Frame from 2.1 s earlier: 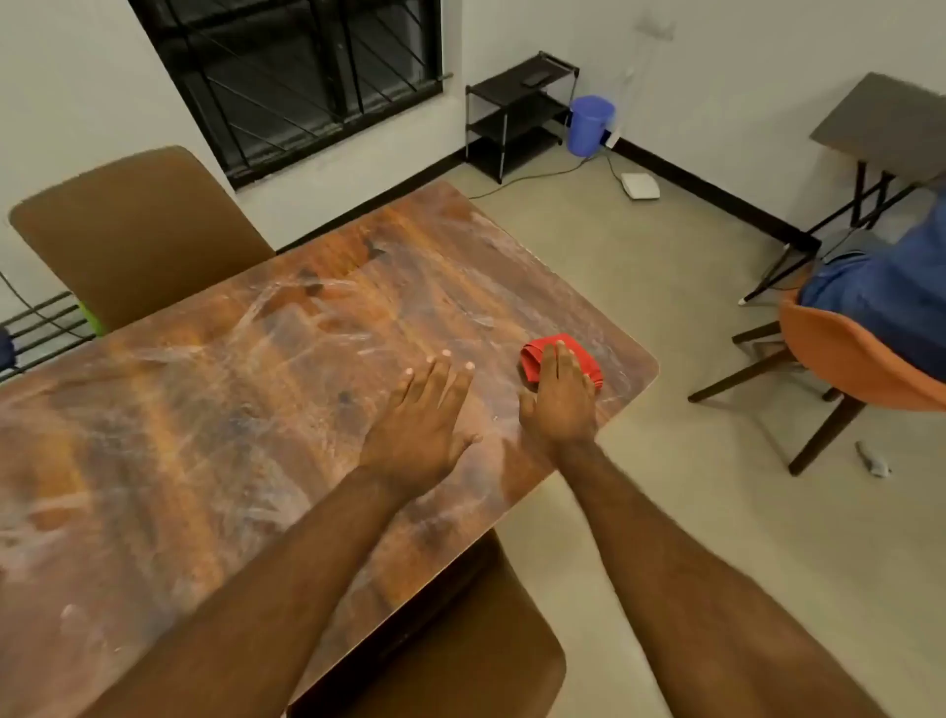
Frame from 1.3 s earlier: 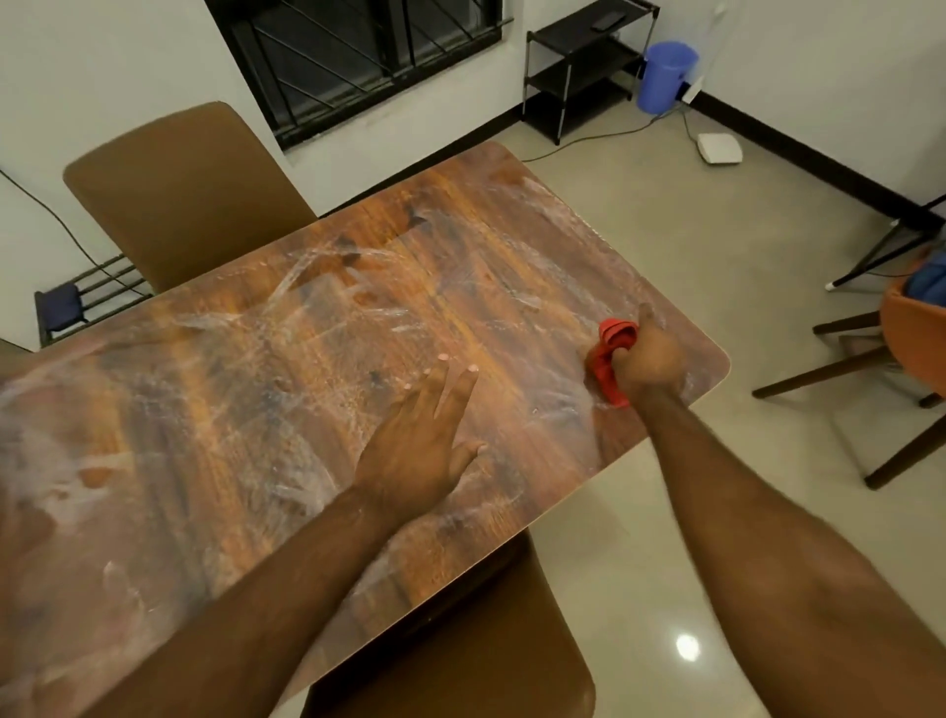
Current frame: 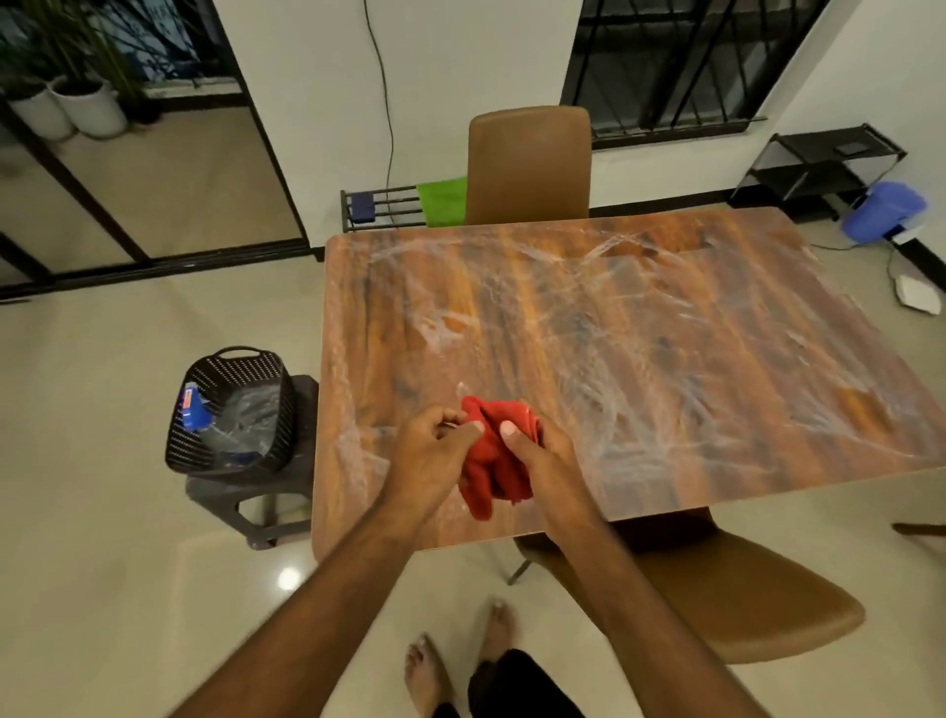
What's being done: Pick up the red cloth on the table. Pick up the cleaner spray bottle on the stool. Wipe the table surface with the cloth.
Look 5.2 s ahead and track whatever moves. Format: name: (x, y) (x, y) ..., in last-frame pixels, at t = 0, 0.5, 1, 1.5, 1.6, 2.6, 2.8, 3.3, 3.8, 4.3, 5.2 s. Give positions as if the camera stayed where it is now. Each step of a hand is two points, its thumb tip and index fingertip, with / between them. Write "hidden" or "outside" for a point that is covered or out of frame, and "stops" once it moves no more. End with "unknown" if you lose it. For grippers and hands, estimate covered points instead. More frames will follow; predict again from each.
red cloth: (497, 453) (449, 430) (376, 437) (342, 446) (352, 443) (400, 495) (414, 517) (471, 570) (456, 571) (440, 527) (383, 538)
clear spray bottle with blue nozzle: (210, 423) (210, 423) (210, 423) (210, 423) (205, 418) (195, 503) (218, 581) (221, 667) (227, 662) (225, 625) (232, 551)
left hand: (478, 420)/(480, 423) (421, 410)/(428, 406) (256, 435)/(254, 430) (227, 426)/(193, 406) (228, 412)/(198, 390) (240, 487)/(231, 479) (266, 565)/(260, 552) (283, 628)/(254, 633) (290, 625)/(262, 626) (278, 593)/(264, 579) (283, 526)/(266, 522)
right hand: (504, 421)/(498, 409) (442, 427)/(444, 412) (370, 423)/(381, 410) (332, 434)/(352, 419) (345, 433)/(362, 417) (393, 488)/(414, 459) (405, 508)/(428, 477) (463, 561)/(482, 534) (446, 561)/(469, 533) (425, 524)/(447, 495) (398, 565)/(374, 509)

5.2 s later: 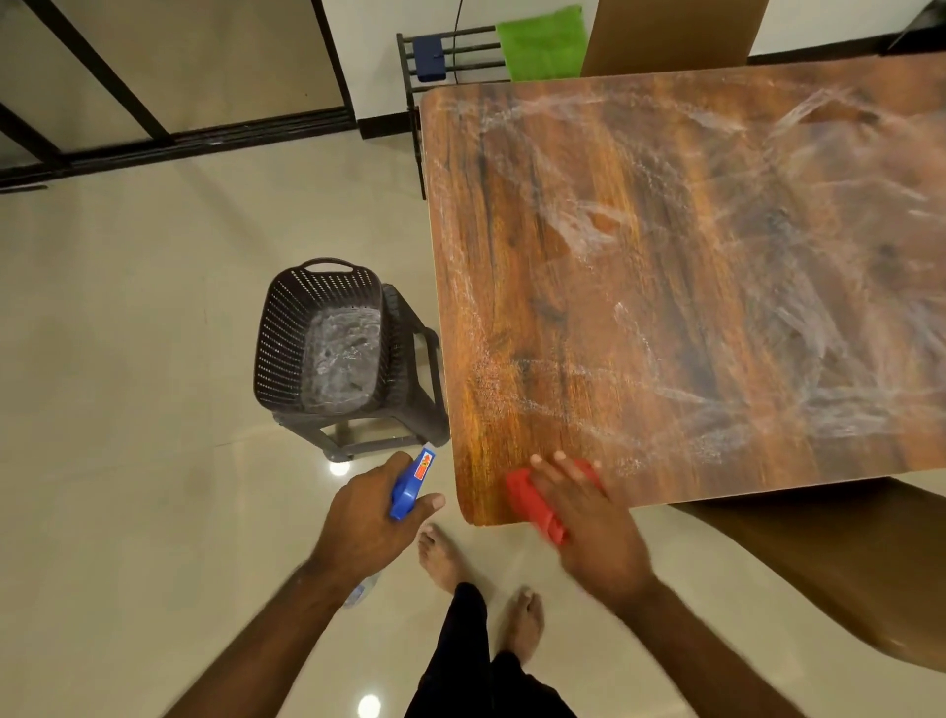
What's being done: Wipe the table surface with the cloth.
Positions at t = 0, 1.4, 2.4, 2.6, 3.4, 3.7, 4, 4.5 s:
red cloth: (544, 499) (465, 352) (522, 304) (487, 336) (453, 283) (426, 190) (438, 259) (463, 230)
clear spray bottle with blue nozzle: (387, 524) (359, 451) (379, 377) (389, 360) (374, 304) (376, 291) (377, 272) (382, 269)
left hand: (443, 493)/(414, 484) (414, 414)/(381, 417) (431, 346)/(405, 345) (441, 329)/(414, 332) (422, 272)/(398, 275) (422, 259)/(399, 263) (422, 240)/(398, 243) (428, 239)/(405, 238)
right hand: (560, 527)/(536, 466) (481, 388)/(460, 333) (534, 334)/(524, 280) (487, 368)/(480, 313) (462, 322)/(443, 268) (436, 213)/(417, 167) (442, 298)/(423, 243) (460, 259)/(462, 209)

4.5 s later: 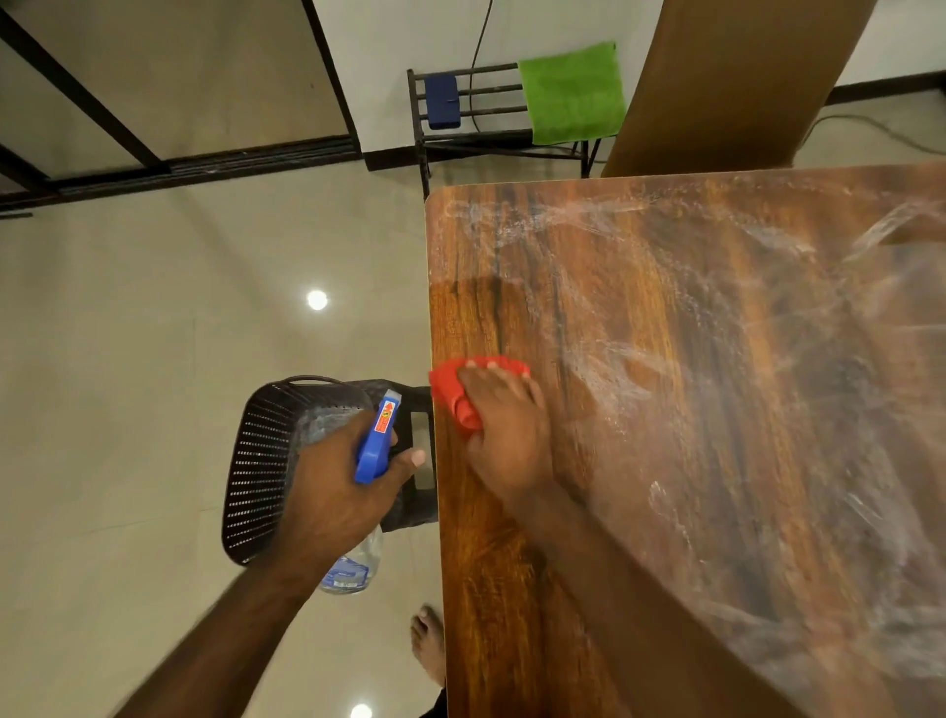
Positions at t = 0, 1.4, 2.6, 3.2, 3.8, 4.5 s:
red cloth: (470, 388) (424, 294) (465, 224) (510, 184) (437, 174) (416, 337)
clear spray bottle with blue nozzle: (364, 496) (359, 416) (372, 367) (345, 375) (312, 395) (308, 464)
left hand: (423, 449)/(394, 448) (417, 360)/(388, 369) (422, 307)/(394, 318) (398, 317)/(372, 323) (359, 335)/(334, 348) (358, 402)/(331, 408)
right hand: (465, 422)/(470, 363) (433, 335)/(411, 274) (476, 248)/(481, 192) (527, 214)/(521, 155) (448, 194)/(435, 171) (423, 334)/(400, 325)

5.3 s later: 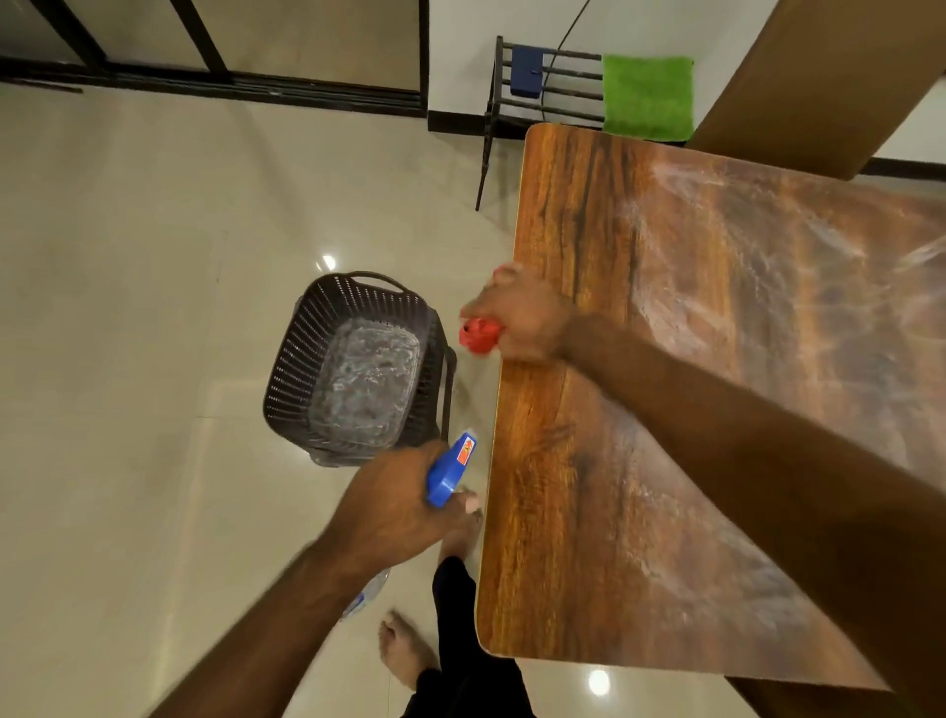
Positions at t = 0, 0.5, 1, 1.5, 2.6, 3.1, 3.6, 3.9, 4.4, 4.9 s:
red cloth: (482, 332) (468, 470) (460, 576) (607, 590) (707, 581) (674, 543) (626, 457) (609, 585) (647, 608) (679, 607)
clear spray bottle with blue nozzle: (411, 518) (342, 629) outside outside outside outside outside (590, 716) (636, 690) (605, 640)
left hand: (478, 494)/(446, 480) (424, 586)/(393, 543) (411, 710)/(368, 671) outside outside (649, 689)/(602, 685) (669, 660)/(624, 647) (669, 652)/(627, 637) (727, 655)/(655, 634) (688, 590)/(649, 596)
right hand: (485, 339)/(472, 326) (470, 494)/(458, 475) (475, 610)/(439, 581) (615, 643)/(617, 564) (696, 642)/(713, 563) (676, 596)/(673, 526) (626, 500)/(619, 445) (606, 657)/(593, 579) (640, 671)/(625, 598) (680, 675)/(668, 593)

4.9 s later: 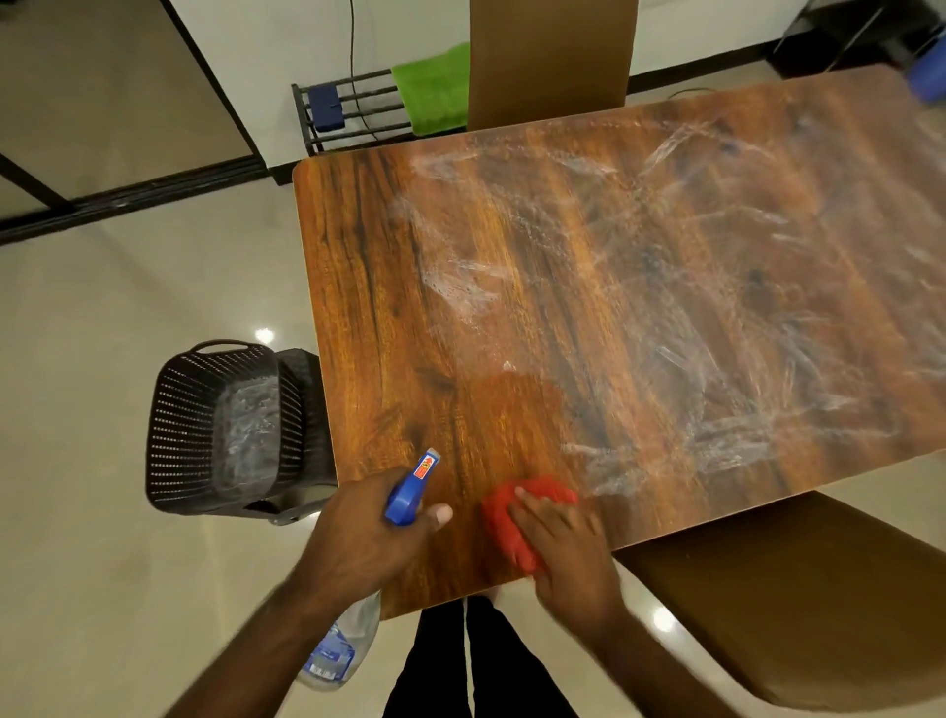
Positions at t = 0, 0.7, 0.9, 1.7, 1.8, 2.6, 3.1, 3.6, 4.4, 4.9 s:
red cloth: (520, 518) (438, 436) (454, 520) (455, 293) (452, 265) (454, 252) (428, 213) (390, 199) (419, 140) (471, 133)
clear spray bottle with blue nozzle: (375, 565) (311, 500) (315, 474) (326, 420) (330, 416) (341, 371) (345, 341) (335, 316) (342, 272) (363, 253)
left hand: (449, 502)/(410, 518) (390, 448)/(348, 459) (394, 436)/(352, 445) (393, 379)/(360, 388) (395, 374)/(362, 384) (398, 321)/(369, 340) (399, 295)/(370, 306) (385, 265)/(357, 271) (388, 217)/(364, 235) (409, 200)/(383, 219)
right hand: (533, 572)/(507, 511) (451, 488)/(428, 423) (472, 580)/(438, 510) (475, 322)/(454, 271) (470, 291)/(454, 244) (462, 270)/(457, 233) (443, 235)/(427, 187) (392, 229)/(390, 170) (418, 159)/(429, 111) (470, 160)/(492, 111)

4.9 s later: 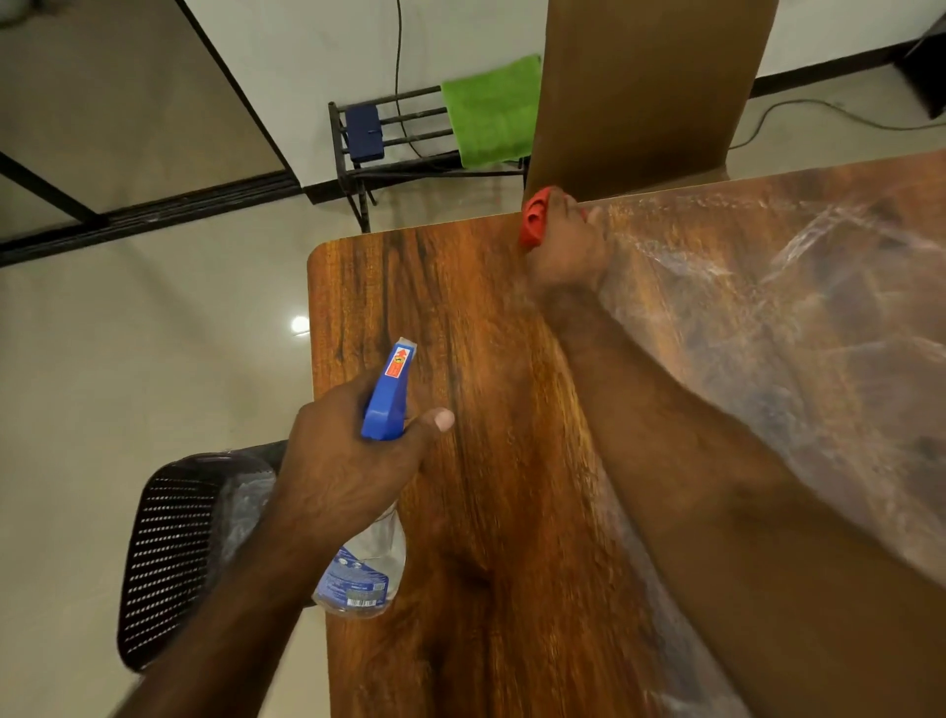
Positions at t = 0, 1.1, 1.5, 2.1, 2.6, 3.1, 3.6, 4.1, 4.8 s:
red cloth: (537, 218) (569, 370) (607, 424) (627, 512) (651, 617) outside outside outside outside
clear spray bottle with blue nozzle: (372, 486) (397, 634) (413, 706) outside outside outside outside outside outside
left hand: (446, 403)/(408, 411) (491, 557)/(449, 555) (510, 630)/(467, 609) outside outside outside outside outside outside
right hand: (532, 251)/(568, 190) (572, 407)/(591, 341) (618, 471)/(626, 397) (629, 559)/(658, 482) (659, 664)/(686, 586) outside/(729, 690) outside outside outside

